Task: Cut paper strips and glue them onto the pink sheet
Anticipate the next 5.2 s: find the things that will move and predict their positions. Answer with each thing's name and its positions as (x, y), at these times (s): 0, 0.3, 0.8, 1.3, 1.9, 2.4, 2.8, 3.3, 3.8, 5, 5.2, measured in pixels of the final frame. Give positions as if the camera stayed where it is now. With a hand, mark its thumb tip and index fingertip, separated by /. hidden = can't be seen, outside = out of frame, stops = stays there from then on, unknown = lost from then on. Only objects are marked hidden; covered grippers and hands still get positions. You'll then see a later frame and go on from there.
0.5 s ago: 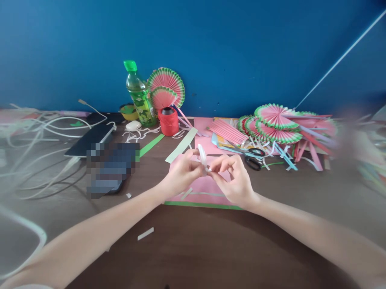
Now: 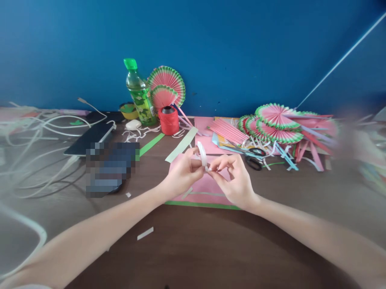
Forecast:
right hand: (212, 172)/(221, 171) (212, 174)/(221, 172) (212, 176)/(222, 175) (210, 178)/(218, 177) (209, 181)/(215, 181) (211, 177)/(217, 175) (211, 180)/(216, 180) (211, 180)/(214, 179) (212, 179)/(209, 183) (226, 152)/(225, 153) (226, 152)/(227, 154)

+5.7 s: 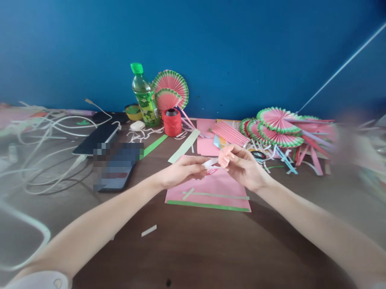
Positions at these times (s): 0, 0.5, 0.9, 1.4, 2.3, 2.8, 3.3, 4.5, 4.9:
white tape roll: (207, 164) (190, 140) (183, 159) (179, 158) stops
short pale green paper strip: (188, 193) (188, 193) (188, 193) (188, 194) (202, 176) (207, 173) stops
piece of white double-sided tape: hidden (220, 168) (215, 169) (211, 171) (215, 167) (214, 168) (211, 168) (209, 164) (209, 164)
left hand: (206, 167)/(217, 163) (189, 146)/(195, 149) (182, 172)/(186, 170) (190, 191)/(192, 189) (204, 172)/(204, 168) (206, 174)/(209, 168) (206, 176)/(210, 165) (209, 176)/(208, 160) (207, 176)/(207, 159)
right hand: (229, 155)/(228, 156) (236, 161)/(234, 162) (218, 168)/(221, 157) (216, 169)/(219, 158) (219, 167)/(221, 151) (215, 169)/(221, 150) (213, 168)/(222, 154) stops

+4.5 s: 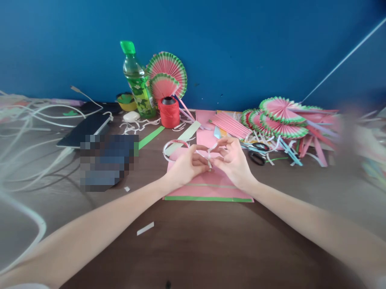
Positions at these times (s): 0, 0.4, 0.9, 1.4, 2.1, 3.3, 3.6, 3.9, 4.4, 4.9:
left hand: (210, 169)/(208, 152) (208, 168)/(207, 151) (207, 167)/(206, 150) (209, 169)/(208, 152) (208, 169)/(207, 152) (207, 169)/(208, 152) (209, 168)/(207, 152) (210, 170)/(208, 151) (208, 173)/(213, 166) (209, 166)/(217, 169)

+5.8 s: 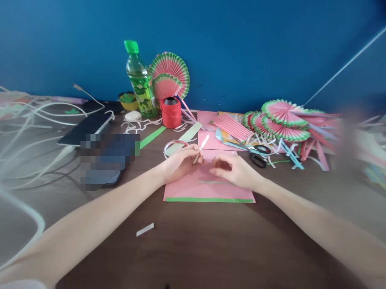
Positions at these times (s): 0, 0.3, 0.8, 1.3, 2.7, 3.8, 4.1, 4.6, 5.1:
short pale green paper strip: (197, 157) (200, 159) (201, 153) (201, 155) (212, 176) (214, 174) (210, 166) stops
long pale green paper strip: (219, 183) (218, 184) (217, 184) (234, 183) (257, 154) (239, 167) (246, 161) (233, 164) (233, 164)
piece of white double-sided tape: (204, 142) (207, 145) (210, 150) (208, 148) (220, 178) (222, 175) (220, 164) stops
left hand: (200, 152)/(196, 156) (203, 154)/(198, 156) (202, 157)/(198, 155) (203, 156)/(203, 152) (209, 177)/(211, 178) (212, 174)/(211, 175) (212, 167)/(209, 166) (214, 167)/(212, 167) (213, 166)/(214, 167)
right hand: (211, 171)/(216, 169) (211, 187)/(214, 182) (216, 182)/(216, 182) (228, 180)/(224, 184) (257, 129)/(244, 149) (230, 171)/(229, 176) (231, 156)/(229, 161) (218, 166)/(217, 171) (216, 166)/(219, 172)

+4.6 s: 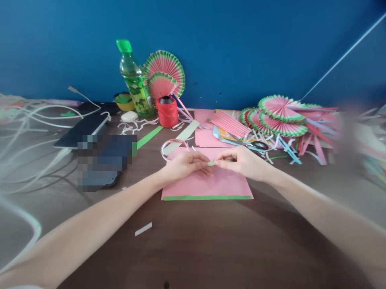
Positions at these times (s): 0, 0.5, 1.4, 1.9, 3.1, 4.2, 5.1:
left hand: (210, 165)/(209, 165) (210, 164)/(211, 165) (211, 164)/(210, 166) (212, 167)/(209, 168) (209, 169)/(215, 167) (209, 170)/(216, 172) (213, 166)/(211, 173)
right hand: (215, 164)/(214, 168) (213, 163)/(216, 169) (213, 163)/(214, 168) (213, 164)/(215, 170) (219, 161)/(224, 164) (219, 160)/(218, 160) (222, 162)/(223, 166)

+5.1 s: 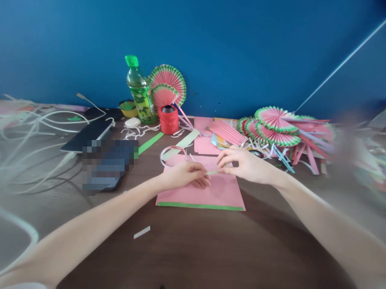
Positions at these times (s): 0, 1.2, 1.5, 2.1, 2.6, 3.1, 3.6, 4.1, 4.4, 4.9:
white tape roll: (173, 156) (173, 156) (173, 156) (170, 154) (179, 149) (187, 147) (198, 146) (205, 151) (202, 145) (197, 147)
long pale green paper strip: (222, 170) (202, 177) (193, 183) stops
left hand: (210, 173)/(209, 180) (182, 179)/(180, 186) (167, 183)/(161, 188) (168, 167)/(163, 167) (179, 159)/(176, 161) (182, 162)/(179, 163) (190, 156)/(186, 159) (201, 156)/(200, 158) (195, 152)/(194, 154) (188, 155)/(194, 157)
right hand: (219, 170)/(220, 174) (220, 177)/(221, 180) (218, 181)/(218, 183) (222, 182)/(223, 181) (207, 150)/(199, 148) (198, 155)/(200, 151) (232, 144)/(223, 144) (217, 145)/(208, 145) (216, 141)/(209, 144) (209, 149)/(208, 153)

